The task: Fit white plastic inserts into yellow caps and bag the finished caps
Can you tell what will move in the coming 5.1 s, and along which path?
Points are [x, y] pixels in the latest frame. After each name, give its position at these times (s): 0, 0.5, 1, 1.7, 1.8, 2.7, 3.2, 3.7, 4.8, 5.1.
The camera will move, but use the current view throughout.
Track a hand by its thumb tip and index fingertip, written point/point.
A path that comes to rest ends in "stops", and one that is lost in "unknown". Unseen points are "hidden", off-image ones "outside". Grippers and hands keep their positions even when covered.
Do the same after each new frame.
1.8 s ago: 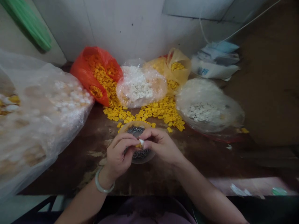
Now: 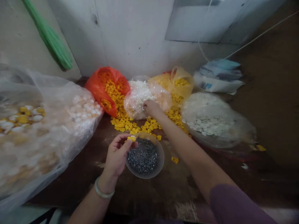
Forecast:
yellow cap with white end: [131, 139] [135, 141] [134, 144] [135, 148] [135, 147] hidden hidden [112, 152] stops
yellow plastic cap: hidden hidden hidden hidden hidden hidden [136, 144] [134, 149] [143, 160] [143, 158]
left hand: [132, 139]/[130, 136] [137, 144]/[134, 140] [138, 147]/[134, 144] [139, 150]/[133, 147] [138, 150]/[133, 147] [118, 147]/[118, 144] [138, 147]/[138, 139] [132, 148]/[133, 145] [143, 153]/[143, 157] [143, 153]/[144, 154]
right hand: [145, 107]/[143, 108] [141, 138]/[138, 142] [140, 145]/[137, 147] [143, 145]/[134, 146] [142, 145]/[132, 147] [140, 124]/[139, 126] [139, 142]/[141, 148] unknown

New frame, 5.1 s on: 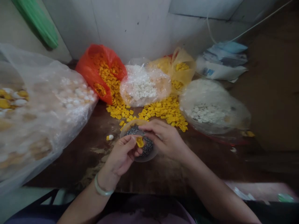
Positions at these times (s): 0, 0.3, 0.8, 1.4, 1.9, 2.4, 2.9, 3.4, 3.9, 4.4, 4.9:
yellow plastic cap: [140, 142] [137, 136] [136, 131] [140, 136] [139, 135] [136, 136] [134, 137] [109, 118] [113, 121] [118, 123] [128, 128]
left hand: [140, 138]/[141, 139] [136, 137]/[136, 132] [136, 132]/[134, 129] [138, 136]/[139, 133] [139, 136]/[137, 134] [136, 137]/[132, 133] [135, 138]/[132, 134] [111, 120]/[108, 117] [113, 122]/[111, 118] [119, 125]/[117, 121] [129, 130]/[126, 125]
right hand: [147, 131]/[139, 128] [160, 123]/[157, 123] [158, 128]/[154, 128] [143, 138]/[143, 130] [140, 134]/[139, 130] [135, 139]/[135, 134] [134, 136]/[132, 131] [157, 119]/[154, 119] [145, 96]/[143, 96] [165, 96]/[162, 95] [197, 120]/[195, 120]

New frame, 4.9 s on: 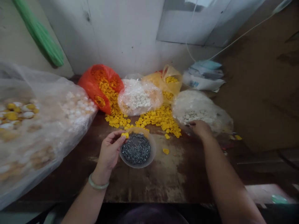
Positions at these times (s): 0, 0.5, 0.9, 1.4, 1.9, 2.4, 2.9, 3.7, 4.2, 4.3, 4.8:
yellow plastic cap: [125, 135] [139, 144] [150, 149] [147, 150] [141, 147] [114, 129] [119, 129] [122, 135] [123, 139] [123, 139] [99, 133]
white plastic insert: hidden hidden [153, 143] [148, 146] [144, 146] [114, 128] [119, 127] [126, 136] [128, 139] [127, 139] hidden
left hand: [126, 136]/[123, 132] [140, 147]/[137, 141] [150, 151]/[152, 148] [145, 150]/[149, 149] [139, 147]/[144, 145] [113, 128]/[111, 126] [119, 129]/[118, 128] [126, 136]/[122, 132] [127, 140]/[123, 137] [130, 142]/[126, 138] [102, 133]/[101, 132]
right hand: [189, 127]/[187, 127] [185, 121]/[185, 120] [153, 150]/[151, 139] [150, 147]/[144, 142] [143, 145]/[142, 145] [144, 107]/[140, 107] [139, 103]/[137, 104] [127, 136]/[123, 135] [129, 140]/[126, 138] [130, 139]/[126, 140] [137, 124]/[134, 123]

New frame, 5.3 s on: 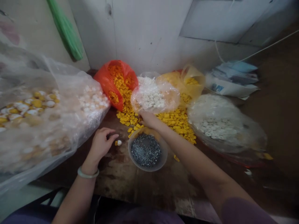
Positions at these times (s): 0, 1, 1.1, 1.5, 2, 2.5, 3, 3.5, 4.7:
yellow plastic cap: [110, 133] [110, 140] stops
yellow plastic cap: hidden [134, 144] [135, 145] [136, 147] [141, 151] [141, 150] [144, 148] [150, 152] [148, 149]
left hand: [117, 134]/[117, 132] [134, 143]/[135, 138] [134, 144]/[135, 138] [136, 145]/[136, 140] [144, 151]/[142, 146] [148, 154]/[141, 148] [143, 148]/[142, 142] [150, 153]/[148, 146] [149, 150]/[146, 143]
right hand: [141, 122]/[138, 119] [144, 150]/[142, 151] unknown

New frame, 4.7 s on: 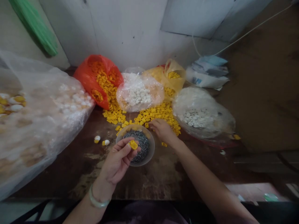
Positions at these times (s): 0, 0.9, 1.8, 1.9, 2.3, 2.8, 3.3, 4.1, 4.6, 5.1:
yellow plastic cap: [134, 144] [133, 143] [129, 146] [129, 146] [126, 142] [121, 133] [120, 134] [122, 137] [126, 142] [130, 146]
white plastic insert: hidden hidden hidden hidden hidden hidden hidden [128, 136] [127, 136] [132, 141]
left hand: [133, 145]/[132, 139] [134, 143]/[130, 139] [132, 149]/[128, 141] [132, 149]/[127, 142] [128, 143]/[125, 137] [122, 135]/[119, 128] [122, 135]/[119, 130] [125, 139]/[122, 135] [128, 142]/[127, 139] [131, 145]/[131, 144]
right hand: [151, 127]/[147, 125] [138, 138]/[132, 136] [130, 150]/[128, 133] [130, 147]/[126, 135] [133, 130]/[128, 122] [140, 102]/[138, 100] [141, 97]/[139, 98] [126, 137]/[126, 132] [129, 135]/[126, 135] [133, 141]/[130, 140]

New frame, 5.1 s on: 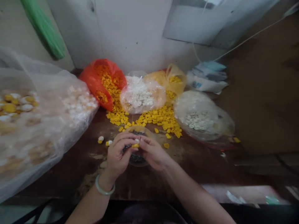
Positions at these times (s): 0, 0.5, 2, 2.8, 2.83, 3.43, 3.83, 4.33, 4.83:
yellow plastic cap: [135, 146] [147, 151] [152, 142] [151, 145] [151, 145] [143, 145] [121, 137] [129, 140] [134, 142]
white plastic insert: [137, 141] [150, 138] [156, 141] [152, 141] [152, 141] [144, 142] [124, 136] [132, 140] [139, 142]
left hand: [135, 146]/[137, 144] [142, 150]/[148, 151] [160, 143]/[151, 141] [151, 145]/[149, 144] [150, 144]/[149, 144] [138, 145]/[142, 143] [124, 136]/[122, 134] [134, 141]/[130, 137] [141, 146]/[137, 140]
right hand: [139, 141]/[134, 141] [151, 139]/[144, 141] [158, 142]/[156, 141] [155, 140]/[152, 138] [155, 141]/[151, 138] [148, 139]/[148, 135] [135, 148]/[132, 148] [142, 139]/[138, 141] [142, 137]/[138, 138]

